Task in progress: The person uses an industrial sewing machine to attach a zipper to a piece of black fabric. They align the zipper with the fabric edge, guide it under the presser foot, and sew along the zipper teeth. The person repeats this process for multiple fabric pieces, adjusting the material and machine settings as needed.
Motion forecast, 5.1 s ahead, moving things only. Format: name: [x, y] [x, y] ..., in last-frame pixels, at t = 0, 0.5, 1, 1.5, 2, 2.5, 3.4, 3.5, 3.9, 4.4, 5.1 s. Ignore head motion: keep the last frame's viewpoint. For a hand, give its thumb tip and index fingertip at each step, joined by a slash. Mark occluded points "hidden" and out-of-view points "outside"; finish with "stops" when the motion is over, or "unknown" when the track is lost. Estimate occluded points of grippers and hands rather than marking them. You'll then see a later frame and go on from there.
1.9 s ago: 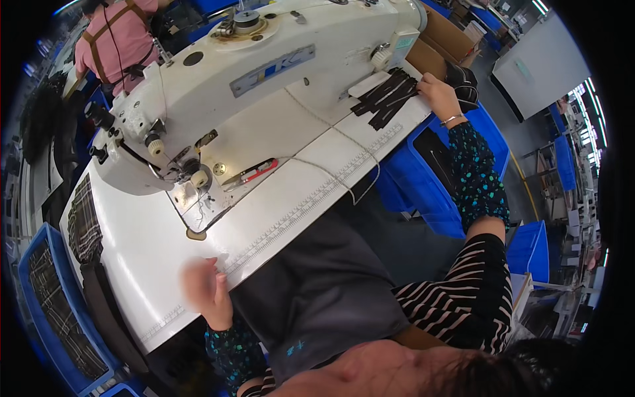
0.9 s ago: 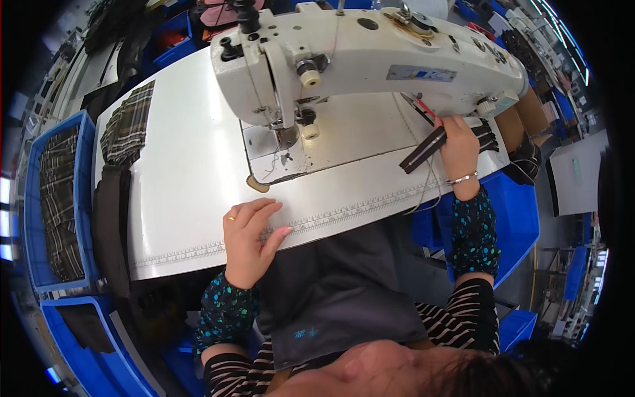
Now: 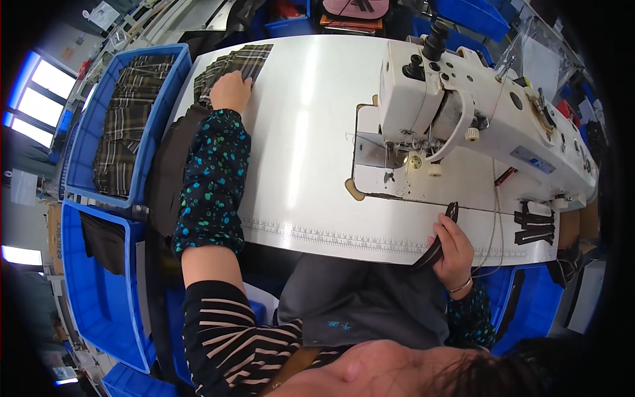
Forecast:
dark zipper with metal teeth: [440, 241] [438, 247] [407, 235] [407, 220] [405, 221] [400, 216] [397, 203] [397, 207] [410, 212] [412, 224] [420, 233]
plaid fabric piece: [248, 67] [263, 95] [375, 229] [387, 213] [391, 216] [394, 218] [392, 206] [394, 205] [390, 200] [390, 204] [394, 220]
left hand: [247, 79]/[241, 82] [238, 110]/[251, 109] [350, 238]/[343, 226] [364, 204]/[355, 198] [363, 204]/[384, 174] [371, 206]/[386, 172] [372, 192]/[383, 161] [371, 195]/[383, 170] [348, 255]/[368, 247] [343, 257]/[364, 248] [383, 228]/[392, 186]
right hand: [430, 239]/[437, 224] [431, 240]/[437, 228] [394, 231]/[393, 213] [395, 206]/[395, 185] [392, 204]/[391, 180] [402, 194]/[396, 184] [402, 179]/[391, 166] [399, 187]/[391, 177] [387, 253]/[382, 240] [389, 262]/[384, 248] [418, 221]/[422, 204]

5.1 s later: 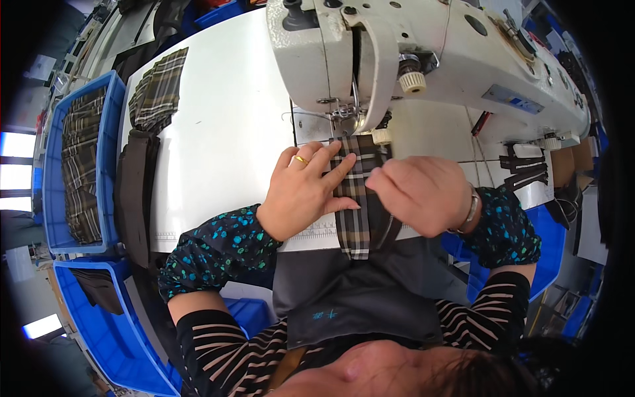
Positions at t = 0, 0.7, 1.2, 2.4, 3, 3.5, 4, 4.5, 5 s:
dark zipper with metal teeth: [388, 208] [352, 203] [349, 204] [349, 194] [352, 176] [347, 173] [348, 175] stops
plaid fabric piece: [359, 195] [358, 193] [358, 196] [362, 198] [364, 182] [369, 172] [372, 172] stops
left hand: [350, 205]/[348, 158] [337, 203]/[338, 157] [330, 207]/[338, 158] [336, 201]/[339, 154] [341, 182]/[335, 136] [340, 225]/[343, 184] [342, 235]/[354, 213] [343, 238]/[356, 217] [348, 245]/[354, 219]
right hand: [383, 194]/[382, 175] [354, 192]/[344, 173] [354, 191]/[349, 178] [364, 190]/[356, 160] [360, 163]/[361, 148] [366, 225]/[356, 205] [364, 244]/[369, 226] [368, 251]/[374, 245] [362, 195]/[346, 149]

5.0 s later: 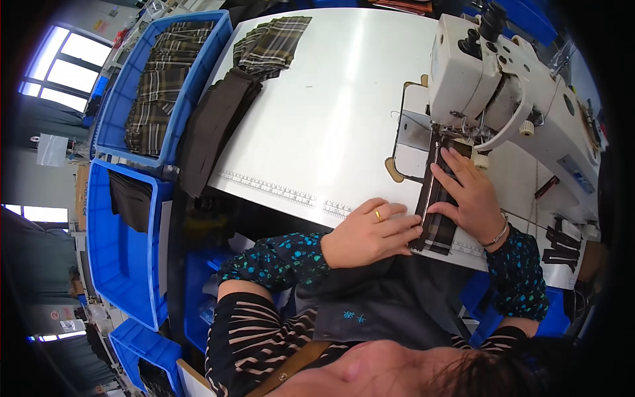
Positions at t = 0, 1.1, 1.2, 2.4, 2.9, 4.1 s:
plaid fabric piece: [446, 198] [445, 200] [444, 200] [443, 207] [440, 206] [441, 236]
black fabric panel with slit: hidden [300, 149] [314, 152] [372, 207] [379, 200] [397, 213]
left hand: [403, 252]/[420, 229] [318, 180]/[338, 147] [331, 187]/[354, 153] [408, 163]/[402, 144] [394, 132]/[382, 128] [422, 159]/[418, 148]
right hand: [431, 211]/[435, 166] [422, 217]/[433, 168] [422, 217]/[434, 168] [421, 217]/[431, 176] [421, 218]/[428, 174] [429, 214]/[432, 185]

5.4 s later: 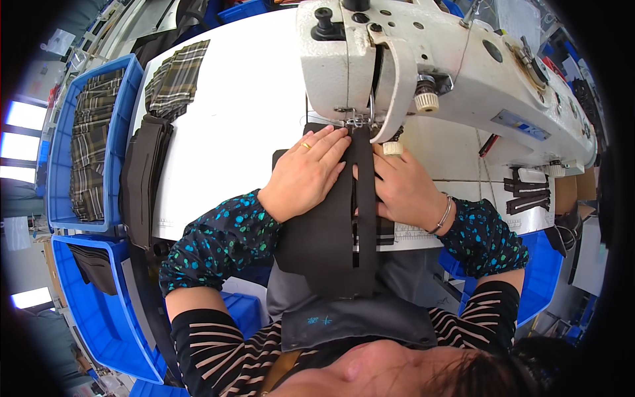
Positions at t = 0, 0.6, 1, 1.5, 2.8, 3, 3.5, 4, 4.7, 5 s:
dark zipper with metal teeth: [355, 197] [354, 191] [356, 189] [356, 190] [355, 187] [355, 182] [354, 179] [362, 188] [348, 189] [347, 190]
plaid fabric piece: [385, 228] [384, 224] [384, 223] [384, 223] [385, 219] [386, 216] [385, 215] [376, 194] stops
black fabric panel with slit: [325, 213] [323, 194] [323, 192] [323, 192] [323, 191] [325, 188] [325, 187] [319, 175] [330, 138] [332, 139]
left hand: [339, 164]/[347, 137] [335, 148]/[334, 130] [340, 170]/[343, 142] [338, 173]/[349, 146] [343, 171]/[348, 146] [344, 166]/[348, 143] [318, 159]/[325, 135] [311, 263]/[300, 258] [349, 157]/[340, 150] [342, 156]/[336, 150]
right hand: [366, 202]/[357, 172] [366, 203]/[354, 172] [367, 204]/[355, 172] [369, 206]/[355, 173] [359, 205]/[359, 154] [360, 200]/[361, 153] [359, 208]/[360, 161] [386, 229]/[378, 215] [410, 185]/[408, 171] [408, 187]/[408, 171]

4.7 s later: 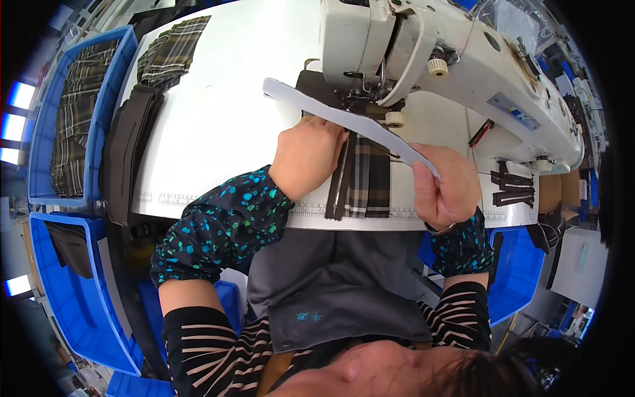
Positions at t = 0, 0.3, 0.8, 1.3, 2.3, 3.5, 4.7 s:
black fabric panel with slit: [332, 107] [334, 108] [336, 114] [341, 109] [313, 162] [308, 169] [311, 171]
left hand: [342, 137]/[333, 130] [336, 134]/[330, 129] [337, 145]/[335, 141] [290, 130]/[284, 121] [330, 225]/[340, 197] [317, 215]/[328, 200] [323, 256]/[337, 263]
right hand: [409, 159]/[409, 143] [407, 162]/[410, 143] [405, 168]/[405, 148] [407, 163]/[409, 143] [354, 239]/[355, 218] [346, 237]/[345, 223] [353, 239]/[353, 232]

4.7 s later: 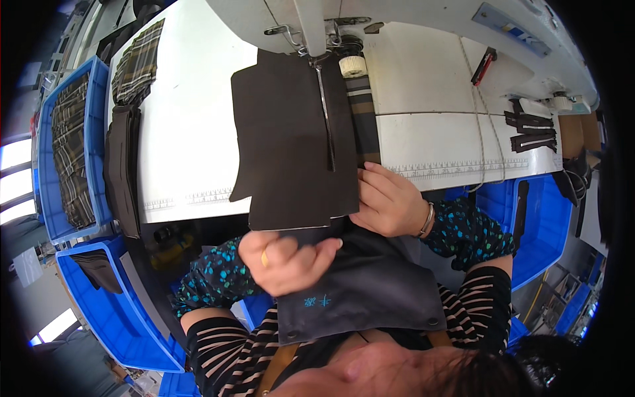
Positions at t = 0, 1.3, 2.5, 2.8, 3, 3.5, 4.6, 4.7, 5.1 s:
dark zipper with metal teeth: [329, 134] [327, 129] [325, 122] stops
plaid fabric piece: [365, 131] [365, 128] [371, 153] stops
left hand: [321, 233]/[332, 242] [311, 214]/[329, 185] [331, 163]/[316, 109] [333, 162]/[317, 92] [335, 162]/[317, 93] [335, 160]/[314, 89] [331, 163]/[314, 87] [331, 163]/[314, 87] [328, 153]/[312, 85]
right hand: [355, 209]/[354, 202] [358, 200]/[365, 206] [339, 146]/[330, 93] [345, 148]/[333, 95] [347, 148]/[331, 94] [344, 133]/[333, 93] [339, 130]/[330, 96] [337, 129]/[329, 94] [336, 136]/[326, 91]

